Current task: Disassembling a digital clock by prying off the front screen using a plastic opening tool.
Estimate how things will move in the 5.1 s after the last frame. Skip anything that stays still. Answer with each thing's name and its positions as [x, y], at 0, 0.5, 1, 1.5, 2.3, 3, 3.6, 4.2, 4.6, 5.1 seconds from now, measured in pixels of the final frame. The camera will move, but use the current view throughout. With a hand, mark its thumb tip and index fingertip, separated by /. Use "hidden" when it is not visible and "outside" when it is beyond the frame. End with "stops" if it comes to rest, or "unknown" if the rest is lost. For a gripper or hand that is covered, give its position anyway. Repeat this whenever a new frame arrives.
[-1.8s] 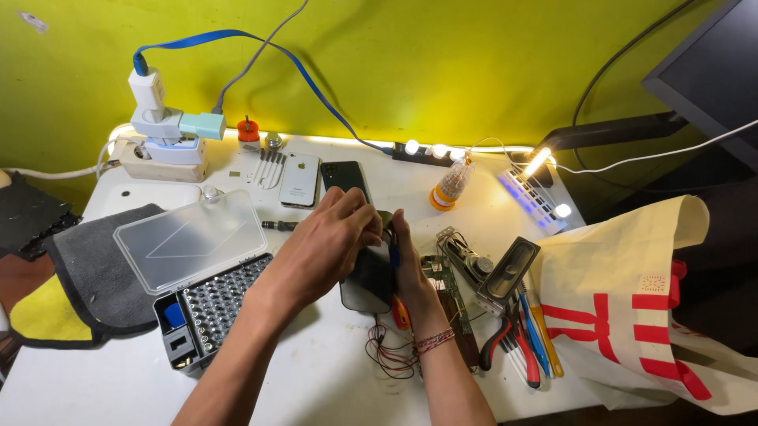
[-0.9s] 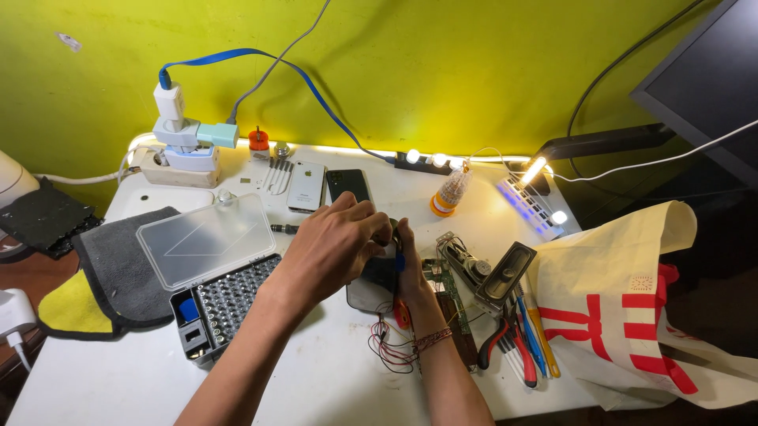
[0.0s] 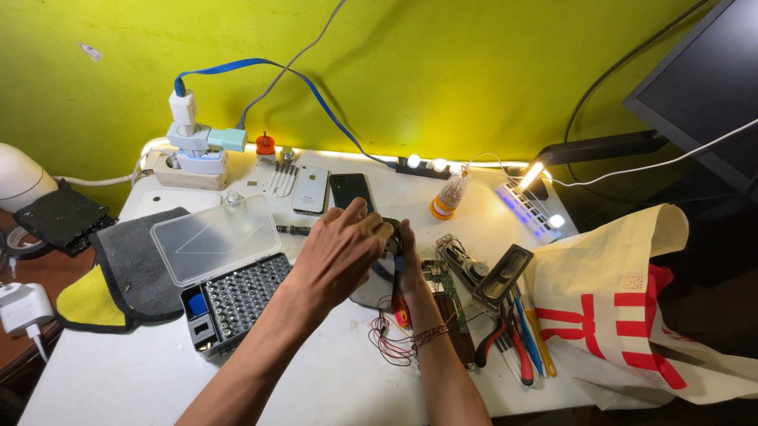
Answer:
dark digital clock body: [387, 254] [388, 255] [387, 254] [387, 253] [385, 253] [386, 265] [384, 270] [384, 274] [385, 274] [378, 266]
left hand: [361, 252]/[368, 244] [358, 262]/[368, 254] [357, 260]/[364, 258] [363, 253]/[371, 245] [357, 257]/[375, 252] [365, 254]/[375, 246] [360, 265]/[367, 258] [376, 281]/[372, 261] [384, 271]/[380, 255] [370, 260]/[391, 213]
right hand: [404, 223]/[376, 240] [402, 225]/[374, 237] [403, 221]/[376, 234] [407, 221]/[377, 230] [403, 227]/[373, 226] [380, 219]/[360, 232] [382, 227]/[369, 237] [376, 234]/[368, 238] [404, 214]/[368, 232] [391, 219]/[362, 234]

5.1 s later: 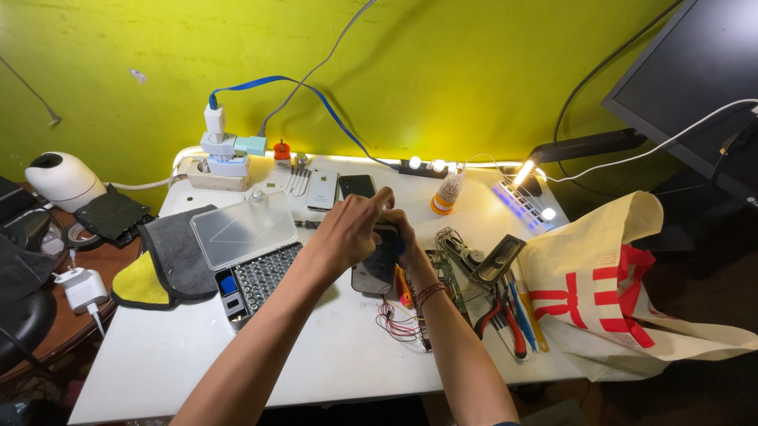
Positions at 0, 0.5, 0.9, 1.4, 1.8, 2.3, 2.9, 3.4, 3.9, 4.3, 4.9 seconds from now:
dark digital clock body: [381, 251] [380, 243] [379, 242] [379, 245] [378, 245] [373, 243] [367, 248] [364, 250] [362, 250] [366, 258] [379, 263]
mirrored clock front screen panel: [375, 263] [376, 259] [377, 261] [377, 264] [376, 266] [374, 264] [361, 275] [361, 278] [360, 279] [369, 275] [380, 278]
blue plastic opening pick: [402, 247] [401, 247] [401, 251] [399, 260] [397, 257] [383, 268] [360, 287] [360, 287] [360, 287] hidden hidden
left hand: [373, 240]/[391, 200] [358, 243]/[368, 217] [364, 249]/[369, 232] [366, 252]/[369, 251] [363, 258]/[356, 256] [359, 271]/[369, 270] [345, 282]/[359, 285] [334, 285]/[356, 285] [333, 282]/[351, 280] [338, 275]/[352, 261] [357, 272]/[364, 259]
right hand: [392, 209]/[367, 224] [382, 198]/[366, 229] [386, 207]/[353, 225] [392, 207]/[368, 234] [378, 211]/[380, 230] [365, 212]/[364, 234] [347, 221]/[342, 239] [339, 224]/[333, 233] [338, 221]/[330, 223] [360, 259]/[354, 225] [369, 254]/[363, 241]

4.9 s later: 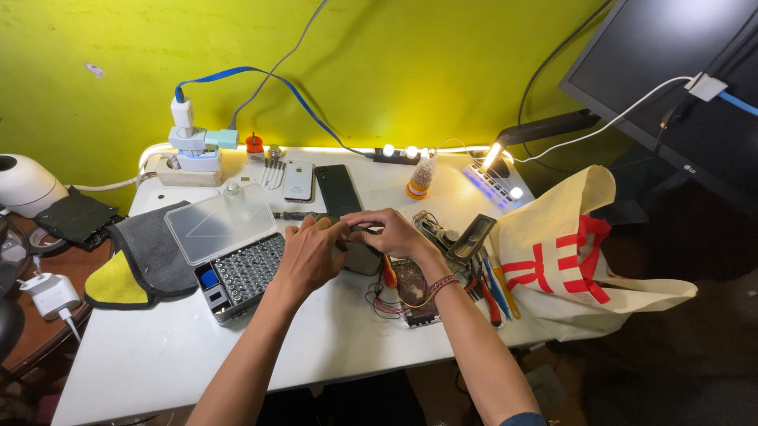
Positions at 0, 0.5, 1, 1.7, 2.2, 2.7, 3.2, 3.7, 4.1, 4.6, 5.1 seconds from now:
left hand: [337, 253]/[344, 241] [339, 259]/[341, 255] [340, 263]/[343, 262] [341, 272]/[341, 271] [343, 267]/[343, 258] [343, 263]/[348, 257] [347, 265]/[345, 260] [348, 270]/[349, 268] [349, 274]/[345, 274] [345, 276]/[342, 277] [345, 278]/[342, 280]
right hand: [349, 235]/[342, 223] [346, 243]/[337, 224] [346, 247]/[335, 228] [347, 246]/[335, 228] [347, 245]/[336, 228] [351, 247]/[339, 232] [356, 251]/[342, 232] stops

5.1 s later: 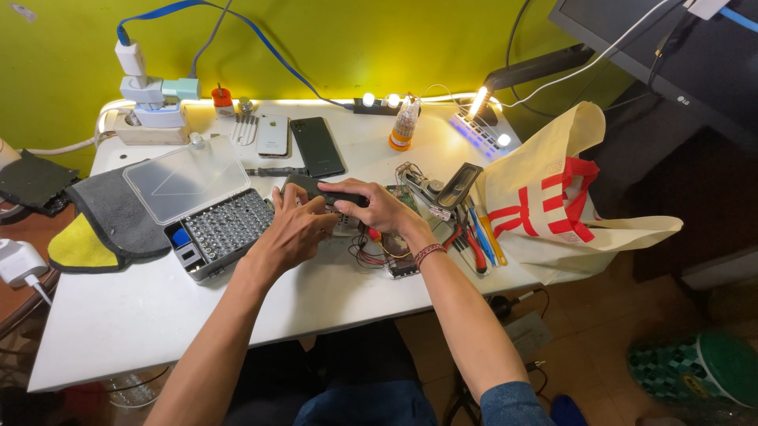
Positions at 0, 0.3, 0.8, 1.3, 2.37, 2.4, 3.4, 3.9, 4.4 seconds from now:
mirrored clock front screen panel: [343, 227] [341, 226] [338, 225] [343, 224] [331, 242] [330, 242] [323, 259] stops
left hand: [327, 235]/[324, 237] [323, 229]/[325, 227] [326, 218]/[322, 217] [328, 229]/[332, 224] [327, 248]/[324, 244] [327, 250]/[324, 245] [320, 283]/[329, 272] [320, 283]/[329, 275] [318, 278]/[310, 243]

